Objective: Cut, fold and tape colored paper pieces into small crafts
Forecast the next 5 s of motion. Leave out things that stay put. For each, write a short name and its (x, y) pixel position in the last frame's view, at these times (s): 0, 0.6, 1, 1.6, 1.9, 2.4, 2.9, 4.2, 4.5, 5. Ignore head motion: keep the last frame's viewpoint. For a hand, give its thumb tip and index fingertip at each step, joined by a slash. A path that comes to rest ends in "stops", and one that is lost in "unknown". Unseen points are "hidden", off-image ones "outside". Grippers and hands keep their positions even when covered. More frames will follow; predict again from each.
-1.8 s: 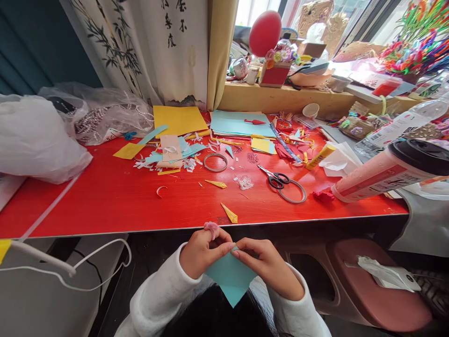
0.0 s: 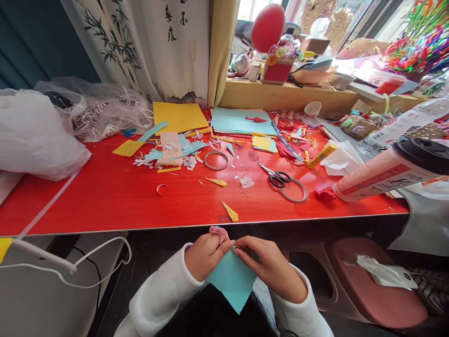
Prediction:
light blue paper square: (234, 281) (236, 271) (233, 275) (236, 286) (235, 290) (231, 293) (230, 295) (224, 171) (219, 173) (218, 170)
left hand: (231, 240)/(221, 252) (234, 245)/(234, 248) (231, 244)/(232, 251) (234, 253)/(232, 259) (234, 259)/(232, 261) (231, 264)/(228, 263) (229, 266)/(227, 266) (222, 161)/(218, 163) (220, 160)/(215, 161) (221, 157)/(215, 160)
right hand: (237, 250)/(232, 251) (237, 246)/(235, 254) (233, 251)/(234, 256) (234, 256)/(234, 264) (234, 256)/(234, 265) (230, 257)/(231, 265) (229, 261)/(230, 267) (226, 151)/(228, 160) (216, 156)/(217, 159) (218, 154)/(219, 158)

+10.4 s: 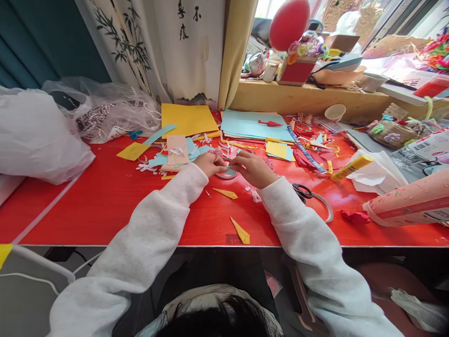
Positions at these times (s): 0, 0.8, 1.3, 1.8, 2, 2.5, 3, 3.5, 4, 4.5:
light blue paper square: (229, 169) (228, 165) (230, 159) (232, 156) (231, 157) (232, 159) (231, 161) (229, 156) (226, 157) (231, 146)
thin roll of tape: (226, 172) (226, 172) (226, 172) (226, 172) (226, 172) (226, 172) (226, 172) (226, 172) (225, 164) (232, 164)
left hand: (228, 169)/(226, 169) (228, 167)/(226, 166) (229, 164)/(228, 163) (229, 156)/(228, 157) (230, 155)/(227, 156) (232, 156)/(230, 155) (230, 159)/(231, 158) (221, 151)/(221, 157) (225, 167)/(225, 168) (229, 159)/(228, 156)
right hand: (232, 166)/(230, 168) (231, 163)/(230, 162) (233, 161)/(236, 164) (236, 155)/(237, 166) (235, 158)/(234, 164) (236, 159)/(234, 163) (233, 161)/(230, 162) (234, 161)/(236, 165) (233, 165)/(232, 170) (238, 155)/(235, 161)

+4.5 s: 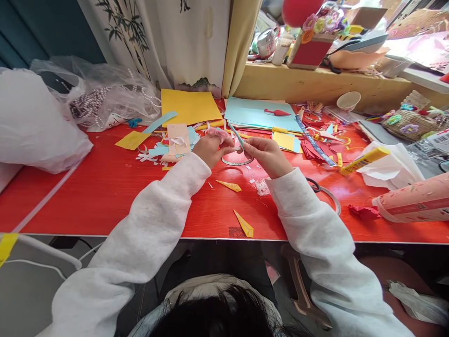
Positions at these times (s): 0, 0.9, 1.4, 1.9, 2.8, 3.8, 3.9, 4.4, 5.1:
light blue paper square: (236, 135) (235, 133) (236, 128) (232, 137) (234, 140) (232, 144) (232, 145) (228, 134) (234, 133)
thin roll of tape: (237, 154) (235, 161) (237, 165) (239, 150) (242, 170) stops
left hand: (233, 149)/(232, 147) (234, 137)/(232, 140) (231, 134)/(230, 143) (232, 128)/(228, 127) (233, 147)/(232, 132) (233, 151)/(227, 146) (232, 150)/(228, 147) (232, 148)/(228, 148) (238, 146)/(235, 144)
right hand: (243, 144)/(240, 152) (240, 140)/(236, 150) (244, 139)/(238, 150) (237, 141)/(234, 146) (237, 141)/(235, 147) (233, 146)/(232, 152) (234, 145)/(232, 152) (234, 143)/(233, 152) (243, 139)/(236, 149)

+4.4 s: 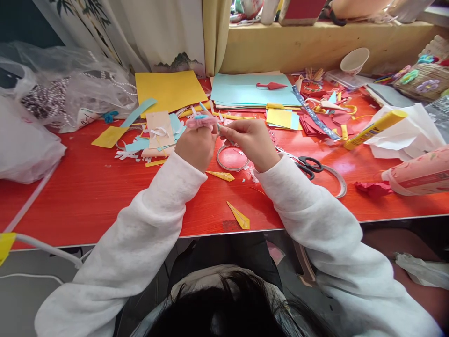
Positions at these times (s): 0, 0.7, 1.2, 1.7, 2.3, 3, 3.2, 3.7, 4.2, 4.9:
light blue paper square: (209, 116) (215, 114) (211, 117) (210, 120) (207, 120) (206, 122) (207, 119) (217, 108) stops
left hand: (217, 132)/(213, 133) (223, 129)/(219, 127) (225, 133)/(219, 131) (222, 133)/(220, 124) (218, 123)/(213, 125) (219, 123)/(214, 127) (221, 126)/(215, 129) (218, 125)/(219, 120) stops
right hand: (216, 126)/(218, 137) (225, 119)/(221, 133) (222, 125)/(221, 137) (222, 123)/(223, 136) (219, 131)/(220, 137) (218, 132)/(219, 133) (219, 130)/(220, 137) (226, 119)/(221, 126) stops

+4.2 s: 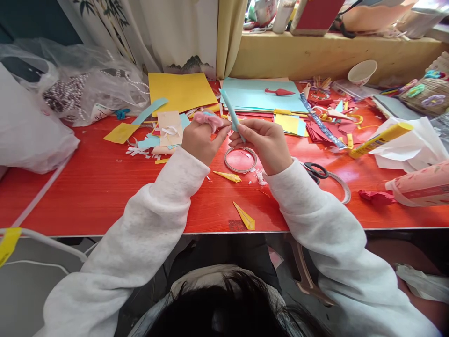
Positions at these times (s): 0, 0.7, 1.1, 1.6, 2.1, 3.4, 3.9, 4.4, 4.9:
light blue paper square: (230, 110) (230, 113) (228, 130) (235, 137) (232, 143) (232, 146) (233, 147) (231, 153) (230, 149)
left hand: (229, 128)/(230, 126) (232, 127)/(230, 124) (231, 123)/(223, 122) (233, 138)/(228, 134) (232, 134)/(228, 131) (233, 130)/(230, 135) (238, 137)/(232, 136) (237, 135)/(223, 149) (234, 139)/(226, 144)
right hand: (241, 124)/(232, 129) (242, 122)/(233, 128) (240, 126)/(236, 131) (247, 119)/(247, 134) (236, 134)/(240, 136) (237, 130)/(239, 143) (235, 135)/(235, 142) (235, 142)/(236, 147) (234, 134)/(235, 149)

